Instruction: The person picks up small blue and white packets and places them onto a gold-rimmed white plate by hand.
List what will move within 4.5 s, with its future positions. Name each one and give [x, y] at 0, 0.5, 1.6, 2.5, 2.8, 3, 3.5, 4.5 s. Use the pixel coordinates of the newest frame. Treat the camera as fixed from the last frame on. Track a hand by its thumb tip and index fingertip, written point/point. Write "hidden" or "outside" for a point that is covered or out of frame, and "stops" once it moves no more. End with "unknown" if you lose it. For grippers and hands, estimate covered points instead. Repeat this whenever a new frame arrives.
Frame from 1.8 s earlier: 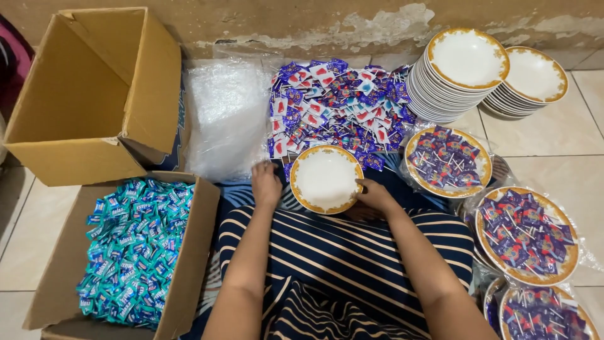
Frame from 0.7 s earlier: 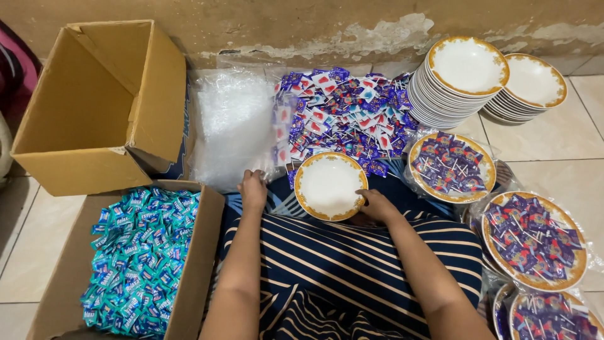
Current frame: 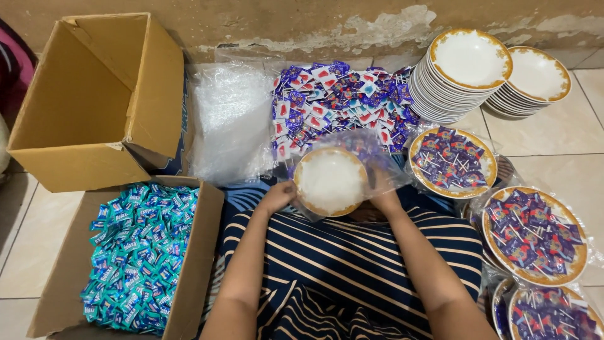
gold-rimmed white plate: [330, 181] [330, 181] [330, 181] [330, 181] [330, 181] [329, 184] [361, 180] [335, 208]
clear plastic bag: [347, 172] [330, 175] [328, 146] [313, 146] [309, 138] [307, 139] [305, 136] [311, 140]
left hand: [298, 196]/[301, 194] [277, 185]/[279, 184] [281, 176]/[269, 152] [317, 180]/[304, 161] [302, 173]/[293, 160] [289, 173]/[288, 169] [274, 165]/[279, 166] [274, 161]/[272, 153]
right hand: [364, 175]/[368, 157] [377, 177]/[401, 158] [362, 181]/[359, 160] [333, 183]/[333, 154] [360, 183]/[364, 185] [355, 190]/[364, 189] [395, 166]/[398, 165] [357, 187]/[355, 188]

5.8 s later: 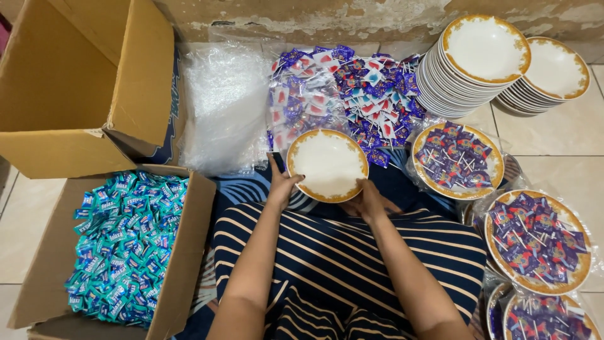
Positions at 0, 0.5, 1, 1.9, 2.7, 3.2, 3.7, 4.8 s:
gold-rimmed white plate: [327, 165] [336, 158] [334, 165] [328, 163] [331, 161] [330, 159] [328, 159] [323, 149]
clear plastic bag: [307, 127] [320, 126] [330, 142] [325, 155] [336, 161] stops
left hand: [305, 177]/[269, 155] [321, 183]/[313, 168] [311, 182]/[309, 184] [310, 193]/[308, 192] [314, 199]/[319, 200] [307, 180]/[307, 184] [306, 182]/[308, 184] [303, 188]/[301, 178]
right hand: [355, 176]/[360, 175] [347, 182]/[360, 172] [339, 183]/[354, 172] [333, 192]/[335, 193] [332, 190]/[336, 185] [343, 185]/[346, 186] [347, 195]/[349, 184] [316, 190]/[322, 191]

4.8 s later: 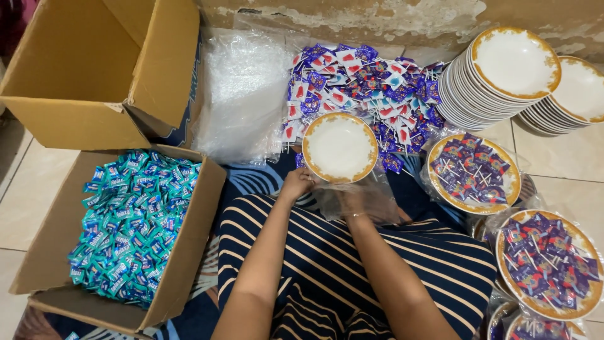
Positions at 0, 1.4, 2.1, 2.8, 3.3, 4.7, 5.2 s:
gold-rimmed white plate: [340, 147] [346, 171] stops
left hand: [315, 184]/[314, 175] [313, 186]/[319, 180] [317, 188]/[317, 191] [312, 176]/[308, 180] [307, 172]/[314, 175] [298, 186]/[299, 182] [298, 182]/[297, 178]
right hand: [327, 188]/[333, 190] [384, 200]/[395, 191] [385, 185]/[384, 188] [381, 186]/[381, 196] [384, 189]/[382, 187] [391, 193]/[390, 187] [386, 193]/[384, 188]

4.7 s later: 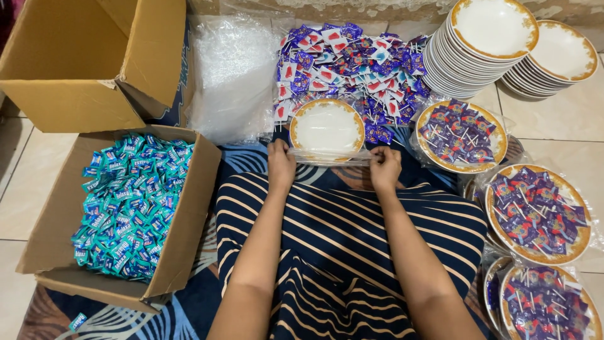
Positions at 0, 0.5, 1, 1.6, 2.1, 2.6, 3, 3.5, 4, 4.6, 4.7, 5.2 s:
left hand: [286, 156]/[287, 152] [287, 156]/[286, 152] [300, 165]/[302, 155] [295, 148]/[298, 151] [305, 144]/[297, 151] [290, 164]/[291, 153] [289, 167]/[292, 158] [296, 147]/[295, 148] [297, 149]/[296, 155] [310, 155]/[304, 151] [302, 155]/[297, 148] [308, 159]/[303, 150]
right hand: [376, 159]/[374, 153] [372, 159]/[369, 154] [368, 144]/[366, 146] [357, 152]/[358, 156] [346, 158]/[357, 153] [369, 159]/[368, 152] [365, 157]/[368, 150] [360, 148]/[364, 151] [366, 145]/[364, 148] [379, 154]/[382, 151] [379, 152]/[384, 146] [375, 145]/[373, 142]

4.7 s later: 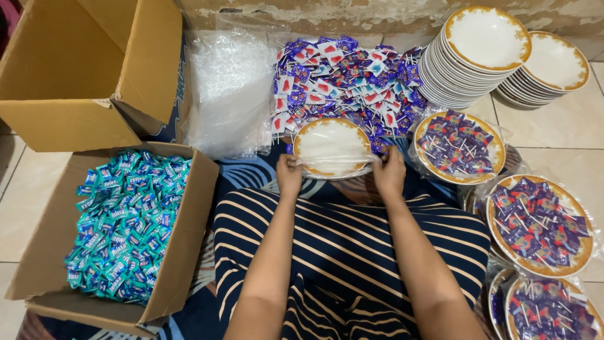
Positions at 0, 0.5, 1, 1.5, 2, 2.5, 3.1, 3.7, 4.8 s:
blue and white lollipop packet: hidden hidden hidden [379, 143] [379, 143] [379, 143] [379, 154] [324, 175] [326, 147]
blue and white lollipop packet: [290, 148] [290, 148] [290, 148] [290, 148] [290, 148] [290, 148] [290, 148] [290, 148] [282, 162]
left hand: [301, 167]/[296, 160] [308, 171]/[302, 162] [293, 162]/[295, 163] [299, 154]/[298, 160] [321, 170]/[307, 150] [306, 154]/[304, 143] [279, 161]/[275, 154] [287, 172]/[284, 158] [284, 176]/[275, 166]
right hand: [377, 163]/[383, 157] [373, 156]/[372, 153] [367, 162]/[373, 167] [360, 165]/[367, 164] [355, 161]/[358, 157] [359, 159]/[353, 151] [387, 162]/[386, 157] [327, 189]/[327, 180] [324, 189]/[324, 183]

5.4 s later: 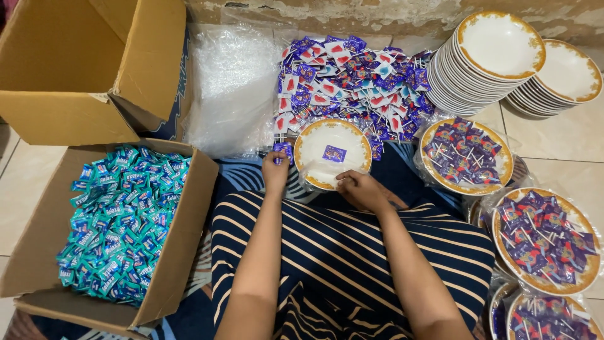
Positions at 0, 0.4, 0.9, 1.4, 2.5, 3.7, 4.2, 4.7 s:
blue and white lollipop packet: [282, 151] [324, 183] [330, 181] [329, 169] [332, 146] stops
blue and white lollipop packet: [377, 150] [377, 150] [377, 150] [377, 150] [378, 142] [326, 163] [329, 159] [331, 153]
left hand: [287, 160]/[286, 157] [319, 183]/[323, 172] [308, 161]/[310, 148] [287, 158]/[290, 152] [290, 158]/[294, 154] [294, 160]/[295, 155] [302, 154]/[291, 138] [297, 160]/[292, 154]
right hand: [338, 180]/[335, 176] [337, 184]/[335, 181] [342, 181]/[341, 173] [321, 188]/[323, 173] [383, 168]/[377, 146] [340, 187]/[334, 175] [327, 185]/[330, 171] [327, 185]/[330, 171]

